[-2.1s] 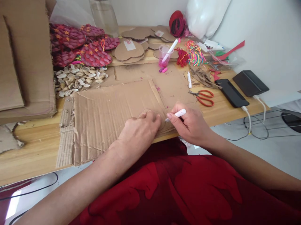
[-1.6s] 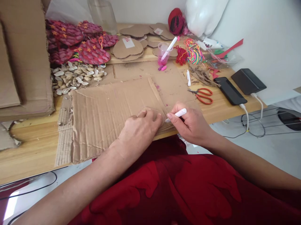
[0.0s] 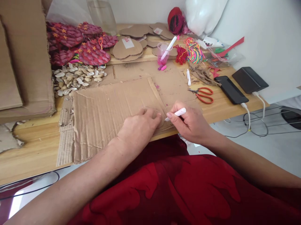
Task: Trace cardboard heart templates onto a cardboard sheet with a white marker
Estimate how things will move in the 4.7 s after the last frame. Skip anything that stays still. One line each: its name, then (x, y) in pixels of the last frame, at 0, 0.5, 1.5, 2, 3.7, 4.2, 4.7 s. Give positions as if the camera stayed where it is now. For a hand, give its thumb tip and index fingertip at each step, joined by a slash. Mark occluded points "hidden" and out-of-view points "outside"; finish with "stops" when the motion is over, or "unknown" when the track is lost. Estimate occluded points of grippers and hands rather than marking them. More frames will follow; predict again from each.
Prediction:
white marker pen: (176, 114) (176, 115) (162, 106) (162, 107) (175, 120) (175, 113) (172, 115)
left hand: (151, 123)/(158, 119) (150, 123)/(156, 119) (149, 121)/(151, 115) (148, 120)/(153, 117) unknown
right hand: (168, 114)/(174, 118) (167, 116)/(173, 122) (155, 118)/(157, 110) (156, 119)/(157, 111) (165, 119)/(169, 124) (165, 116)/(169, 120) (163, 116)/(168, 121)

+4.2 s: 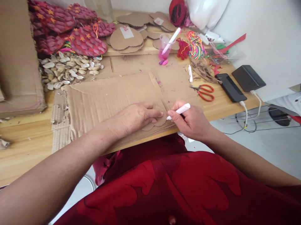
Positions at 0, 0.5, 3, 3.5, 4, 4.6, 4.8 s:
white marker pen: (179, 111) (177, 113) (172, 119) (164, 121) stops
right hand: (169, 113)/(173, 118) (167, 114)/(172, 119) (160, 123)/(166, 127) (154, 125)/(160, 126) stops

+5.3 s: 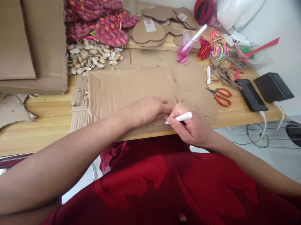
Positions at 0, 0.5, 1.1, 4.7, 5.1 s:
white marker pen: (180, 118) (179, 119) (173, 123) (165, 120) (166, 122)
left hand: (169, 116)/(170, 120) (168, 116)/(169, 120) (169, 116)/(171, 119) (163, 114)/(165, 117) (165, 114)/(171, 116)
right hand: (168, 121)/(173, 125) (167, 121)/(172, 126) (162, 125)/(166, 128) (154, 125)/(159, 127) (157, 127)/(161, 128)

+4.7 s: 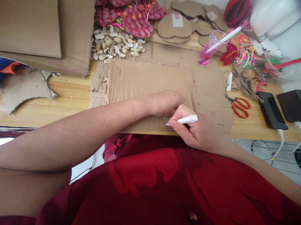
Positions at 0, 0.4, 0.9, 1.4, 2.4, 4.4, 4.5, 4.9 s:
white marker pen: (183, 121) (183, 122) (210, 118) (211, 110) (212, 110) (244, 95) (244, 94) (241, 93)
small plain cardboard heart template: (170, 114) (170, 114) (170, 114) (170, 114) (181, 105) (212, 98) stops
left hand: (177, 114)/(178, 117) (179, 114)/(184, 117) (182, 116)/(188, 118) (164, 105)/(169, 97) (144, 125)/(147, 107) unknown
right hand: (171, 123)/(175, 126) (173, 126)/(176, 127) (199, 117)/(198, 122) (197, 120)/(201, 108) (201, 118)/(202, 111) (244, 93)/(234, 98) (245, 93)/(234, 98) (241, 92)/(231, 97)

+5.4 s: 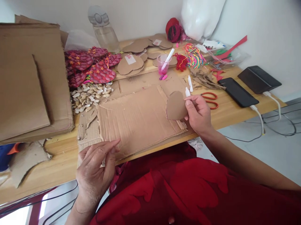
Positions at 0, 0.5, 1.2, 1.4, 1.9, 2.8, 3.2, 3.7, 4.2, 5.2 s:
white marker pen: (189, 97) (179, 87) (131, 102) (131, 105) (132, 91) (127, 86) (130, 91) stops
small plain cardboard heart template: (176, 106) (161, 104) (117, 125) (116, 125) (120, 107) (110, 109) (111, 109) (72, 130) (107, 109) (110, 107)
left hand: (114, 150)/(119, 142) (110, 148)/(109, 134) (112, 132)/(103, 118) (112, 132)/(101, 119) (111, 141)/(111, 133) (117, 120)/(101, 98) (117, 119)/(108, 95) (86, 136)/(50, 111) (115, 119)/(99, 88) (116, 114)/(105, 94)
right hand: (185, 100)/(185, 102) (172, 91)/(173, 92) (126, 112)/(127, 110) (126, 114)/(128, 111) (127, 100)/(128, 96) (124, 92)/(123, 89) (130, 98)/(125, 95) stops

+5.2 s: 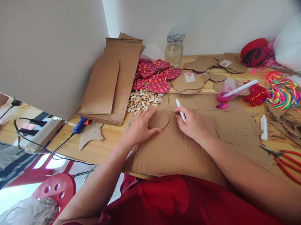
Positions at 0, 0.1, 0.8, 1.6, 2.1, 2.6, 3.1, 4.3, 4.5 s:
white marker pen: (181, 111) (181, 111) (175, 112) (174, 112) (175, 112) (174, 111) (174, 112) (172, 117) (173, 117)
left hand: (160, 128)/(159, 108) (161, 130)/(162, 110) (160, 133)/(163, 120) (160, 133)/(163, 119) (162, 130)/(163, 118) (159, 125)/(161, 118) (158, 125)/(162, 121) (157, 126)/(151, 103) (156, 126)/(153, 103)
right hand: (179, 116)/(174, 113) (179, 116)/(174, 113) (181, 119)/(167, 114) (179, 119)/(167, 112) (179, 119)/(167, 112) (179, 119)/(168, 112) (179, 119)/(168, 112) (167, 126)/(162, 118) (167, 125)/(163, 116)

